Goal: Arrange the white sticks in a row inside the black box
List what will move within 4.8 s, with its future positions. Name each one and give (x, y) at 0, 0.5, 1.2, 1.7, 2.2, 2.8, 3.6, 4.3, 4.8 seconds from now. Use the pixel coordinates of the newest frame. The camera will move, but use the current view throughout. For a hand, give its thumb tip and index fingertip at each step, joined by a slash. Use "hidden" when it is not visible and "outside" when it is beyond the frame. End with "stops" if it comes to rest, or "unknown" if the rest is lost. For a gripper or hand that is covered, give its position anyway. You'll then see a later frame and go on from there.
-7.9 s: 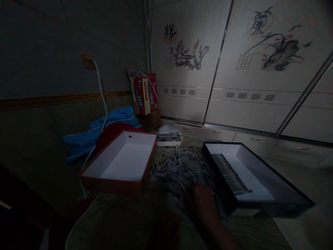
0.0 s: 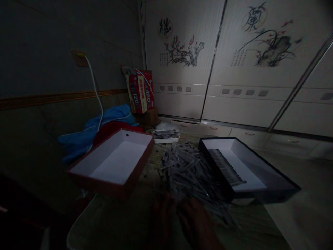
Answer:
left hand: (172, 198)/(170, 196) (165, 205)/(163, 195) (166, 200)/(167, 196) stops
right hand: (184, 212)/(178, 208) (182, 210)/(173, 210) (181, 202)/(180, 200) (180, 204)/(181, 203) (181, 204)/(182, 203) (184, 209)/(182, 201) unknown

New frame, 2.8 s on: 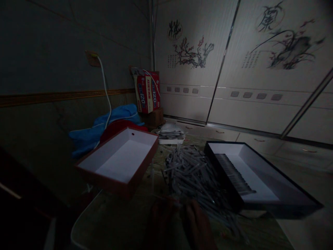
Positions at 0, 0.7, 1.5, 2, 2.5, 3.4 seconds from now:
left hand: (171, 201)/(172, 200) (172, 203)/(173, 202) (170, 202)/(171, 201) (172, 202)/(173, 201) (169, 203)/(169, 200) (159, 210)/(162, 202)

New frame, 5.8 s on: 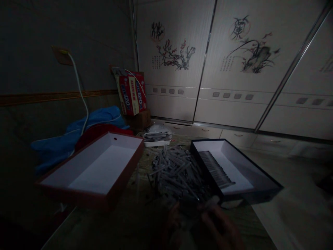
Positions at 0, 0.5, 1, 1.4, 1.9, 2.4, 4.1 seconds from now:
thin black stick: hidden hidden hidden hidden (150, 203) (153, 201) (177, 222)
left hand: (179, 228)/(177, 207) (171, 217)/(169, 207) (171, 220)/(171, 211) (169, 226)/(169, 217) (142, 210)/(144, 207) (142, 207)/(144, 204) (166, 240)/(169, 238)

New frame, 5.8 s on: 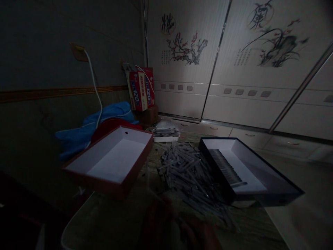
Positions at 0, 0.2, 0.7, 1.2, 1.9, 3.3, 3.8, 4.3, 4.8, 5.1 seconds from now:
white translucent stick: (159, 199) (162, 202) (167, 208) (158, 202) (157, 202) (168, 203) (167, 202) stops
left hand: (169, 205)/(169, 203) (173, 207)/(172, 206) (170, 210)/(171, 211) (157, 200)/(161, 194) (156, 201)/(160, 199) (170, 205)/(171, 206) stops

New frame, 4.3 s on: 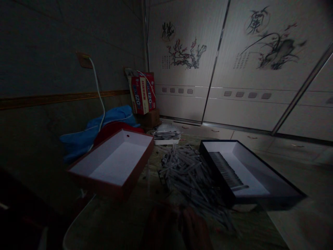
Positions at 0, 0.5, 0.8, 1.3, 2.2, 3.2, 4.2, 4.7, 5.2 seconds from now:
white translucent stick: (168, 206) (166, 205) (166, 204) (166, 205) (153, 201) (153, 197) (181, 200) (182, 202) (178, 203)
left hand: (168, 207)/(169, 206) (171, 206)/(172, 209) (170, 208)/(170, 208) (170, 210)/(171, 209) (158, 203)/(161, 202) (158, 205)/(157, 201) (170, 215)/(171, 209) (170, 215)/(172, 210) (167, 214)/(169, 206)
right hand: (183, 218)/(180, 215) (183, 215)/(179, 215) (183, 216)/(178, 218) (185, 218)/(178, 218) (185, 207)/(181, 208) (167, 178)/(166, 177) (195, 191)/(192, 188) (195, 193)/(192, 191) unknown

